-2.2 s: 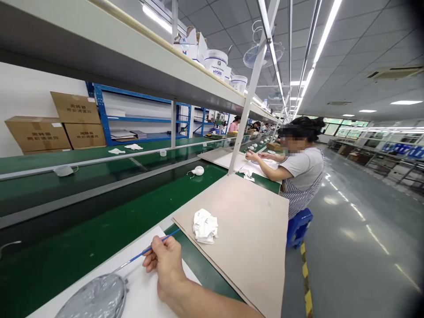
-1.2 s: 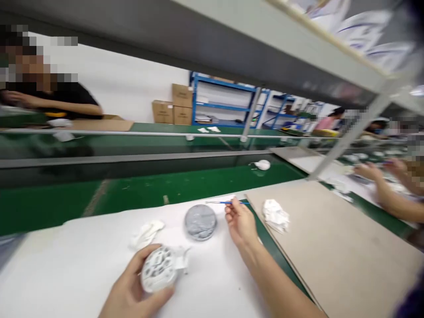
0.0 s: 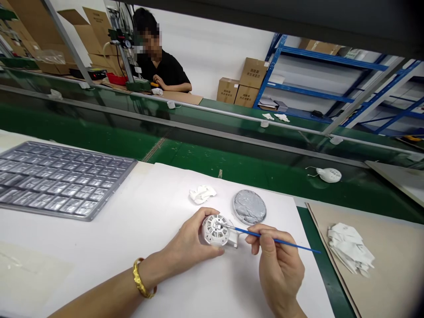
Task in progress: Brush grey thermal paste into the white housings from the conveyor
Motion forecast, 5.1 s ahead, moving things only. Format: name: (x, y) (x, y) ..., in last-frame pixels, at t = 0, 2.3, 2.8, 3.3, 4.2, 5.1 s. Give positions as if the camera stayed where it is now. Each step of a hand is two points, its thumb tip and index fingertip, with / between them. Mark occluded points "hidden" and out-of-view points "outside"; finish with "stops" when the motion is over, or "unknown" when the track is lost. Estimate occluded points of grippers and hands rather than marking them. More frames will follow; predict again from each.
thin blue paintbrush: (270, 238) (315, 222) (301, 211) (288, 202) (302, 208) (294, 203)
round white plastic housing: (331, 175) (331, 175) (331, 175) (331, 175) (237, 152) (211, 240)
right hand: (266, 237)/(263, 235) (307, 209)/(305, 211) (305, 212)/(303, 215) (295, 201)/(293, 204) (301, 203)/(296, 205) (290, 201)/(284, 201)

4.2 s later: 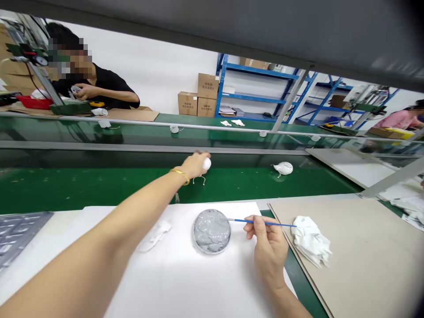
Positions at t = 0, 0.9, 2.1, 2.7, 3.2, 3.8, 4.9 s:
thin blue paintbrush: (261, 223) (254, 218) (249, 219) (236, 233) (224, 247) (236, 268) hidden
round white plastic housing: (205, 163) (180, 290) (177, 275) (180, 274) (176, 275) (175, 278) (119, 287)
left hand: (209, 170)/(210, 157) outside/(191, 262) (190, 302)/(184, 245) (192, 303)/(188, 248) (187, 306)/(187, 250) (184, 313)/(185, 252) outside/(133, 250)
right hand: (259, 218)/(256, 220) (249, 216)/(246, 216) (252, 214)/(251, 218) (242, 225)/(240, 231) (229, 239)/(226, 243) (234, 265)/(228, 268) unknown

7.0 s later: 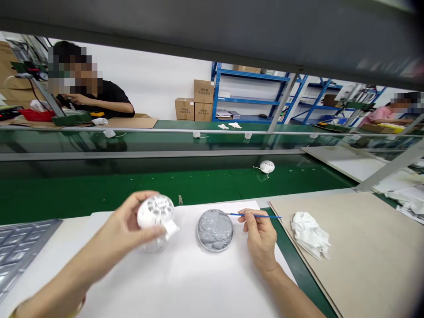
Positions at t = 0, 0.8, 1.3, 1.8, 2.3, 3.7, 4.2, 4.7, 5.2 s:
thin blue paintbrush: (253, 216) (248, 213) (247, 215) (245, 220) (231, 246) hidden (251, 216) (254, 214) (255, 213)
round white plastic housing: (156, 215) (188, 284) (191, 281) (191, 276) (189, 277) (91, 268) outside outside hidden
round white plastic housing: (267, 166) (267, 166) (267, 166) (267, 166) (267, 166) (267, 166) (267, 166) (267, 166) (200, 168)
left hand: (167, 221)/(158, 197) outside/(195, 263) (199, 311)/(198, 263) (201, 300)/(196, 257) (201, 305)/(195, 257) (131, 274)/(114, 236) outside (114, 207)/(111, 183) (206, 177)/(207, 167)
right hand: (249, 214)/(245, 214) (253, 208)/(251, 213) (253, 209)/(252, 216) (252, 212)/(252, 220) (235, 236)/(233, 246) unknown

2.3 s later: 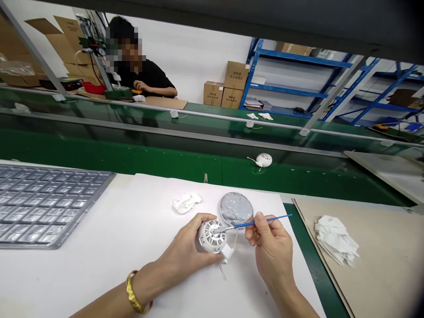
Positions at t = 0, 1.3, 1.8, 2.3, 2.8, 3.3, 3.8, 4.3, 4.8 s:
thin blue paintbrush: (253, 223) hidden (275, 203) (279, 202) (280, 202) (275, 202) (276, 203) (275, 202) (271, 203)
round white plastic housing: (213, 236) (143, 207) (28, 182) (68, 173) hidden hidden hidden hidden hidden
round white plastic housing: (264, 160) (264, 160) (264, 160) (264, 160) (228, 150) (207, 148) (209, 235) (216, 243) (219, 244)
left hand: (221, 259)/(218, 224) (169, 221)/(158, 190) (70, 183)/(43, 177) (157, 168)/(155, 148) (230, 161)/(232, 152) (201, 150)/(200, 142) (210, 268)/(209, 219) (217, 267)/(217, 226) (218, 265)/(219, 229)

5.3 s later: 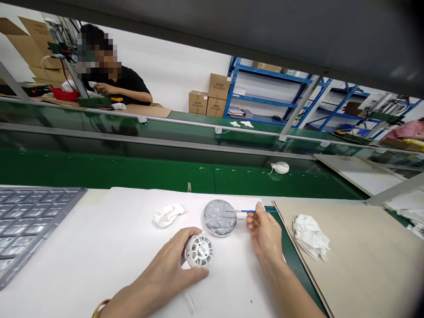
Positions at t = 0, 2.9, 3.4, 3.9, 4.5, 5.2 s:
thin blue paintbrush: (250, 211) (262, 209) (257, 209) stops
round white plastic housing: (199, 251) hidden (18, 186) hidden hidden hidden
round white plastic housing: (281, 168) (281, 168) (281, 168) (281, 168) (225, 161) (181, 233)

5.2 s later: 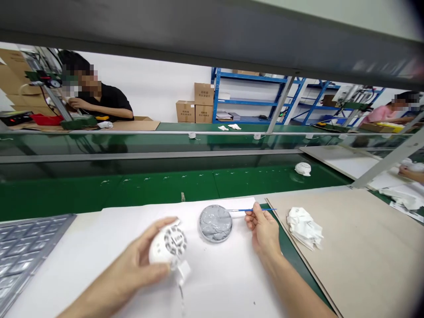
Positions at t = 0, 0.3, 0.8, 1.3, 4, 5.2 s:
thin blue paintbrush: (248, 210) (247, 212) (248, 207) (240, 219) (249, 211) (249, 209)
round white plastic housing: (168, 246) (188, 286) (194, 274) (186, 266) (8, 221) hidden
round white plastic housing: (303, 169) (303, 169) (303, 169) (303, 169) (303, 169) (244, 168)
left hand: (173, 256)/(173, 220) (205, 306)/(205, 255) (213, 304)/(204, 258) (208, 288)/(199, 246) (143, 228)/(137, 205) (232, 182)/(251, 176)
right hand: (254, 202)/(254, 212) (250, 204)/(249, 213) (249, 201)/(248, 209) (244, 212)/(245, 219) (246, 207)/(246, 210) (252, 202)/(250, 210)

